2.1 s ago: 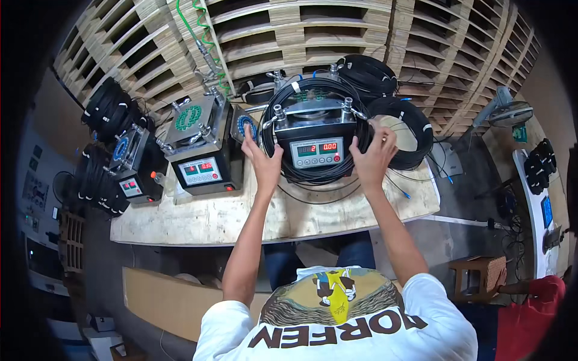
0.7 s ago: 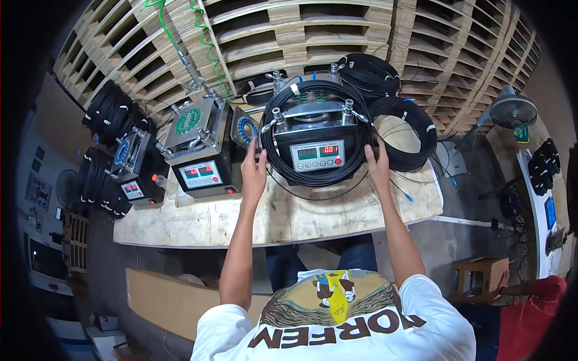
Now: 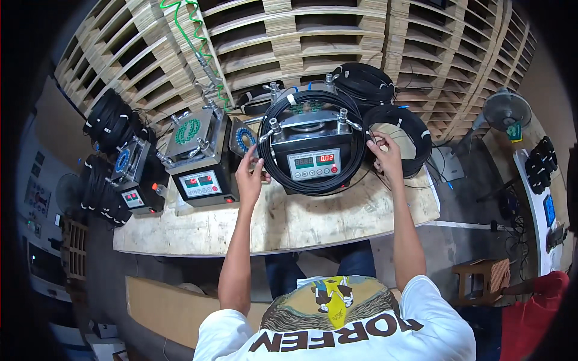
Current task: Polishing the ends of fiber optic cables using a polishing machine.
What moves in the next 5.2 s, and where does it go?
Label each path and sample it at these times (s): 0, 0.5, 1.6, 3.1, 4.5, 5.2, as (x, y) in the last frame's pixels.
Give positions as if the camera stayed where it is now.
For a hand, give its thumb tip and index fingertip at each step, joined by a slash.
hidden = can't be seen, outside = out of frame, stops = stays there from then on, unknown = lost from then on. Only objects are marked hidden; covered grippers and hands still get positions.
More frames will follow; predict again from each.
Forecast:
left hand: (264, 160)/(258, 145) (267, 164)/(261, 151) (277, 158)/(265, 155) (283, 164)/(262, 156) (261, 138)/(265, 133) (259, 140)/(265, 136)
right hand: (372, 143)/(375, 134) (370, 140)/(371, 138) (372, 149)/(373, 150) (356, 153)/(368, 145) (373, 127)/(365, 135) (373, 123)/(361, 130)

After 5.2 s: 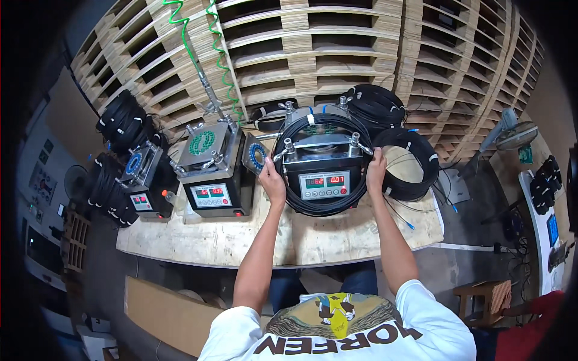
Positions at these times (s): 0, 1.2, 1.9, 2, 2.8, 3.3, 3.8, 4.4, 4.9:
left hand: (270, 158)/(275, 154) (266, 118)/(269, 125) (279, 100)/(283, 108) (283, 97)/(286, 108) (292, 99)/(286, 109) (295, 104)/(283, 104) (294, 104)/(282, 102) (296, 98)/(281, 102) (298, 98)/(284, 103)
right hand: (382, 146)/(370, 153) (371, 109)/(371, 115) (351, 89)/(352, 98) (346, 88)/(349, 95) (346, 98)/(347, 104) (345, 102)/(347, 101) (345, 105)/(347, 102) (349, 99)/(349, 101) (347, 97)/(349, 103)

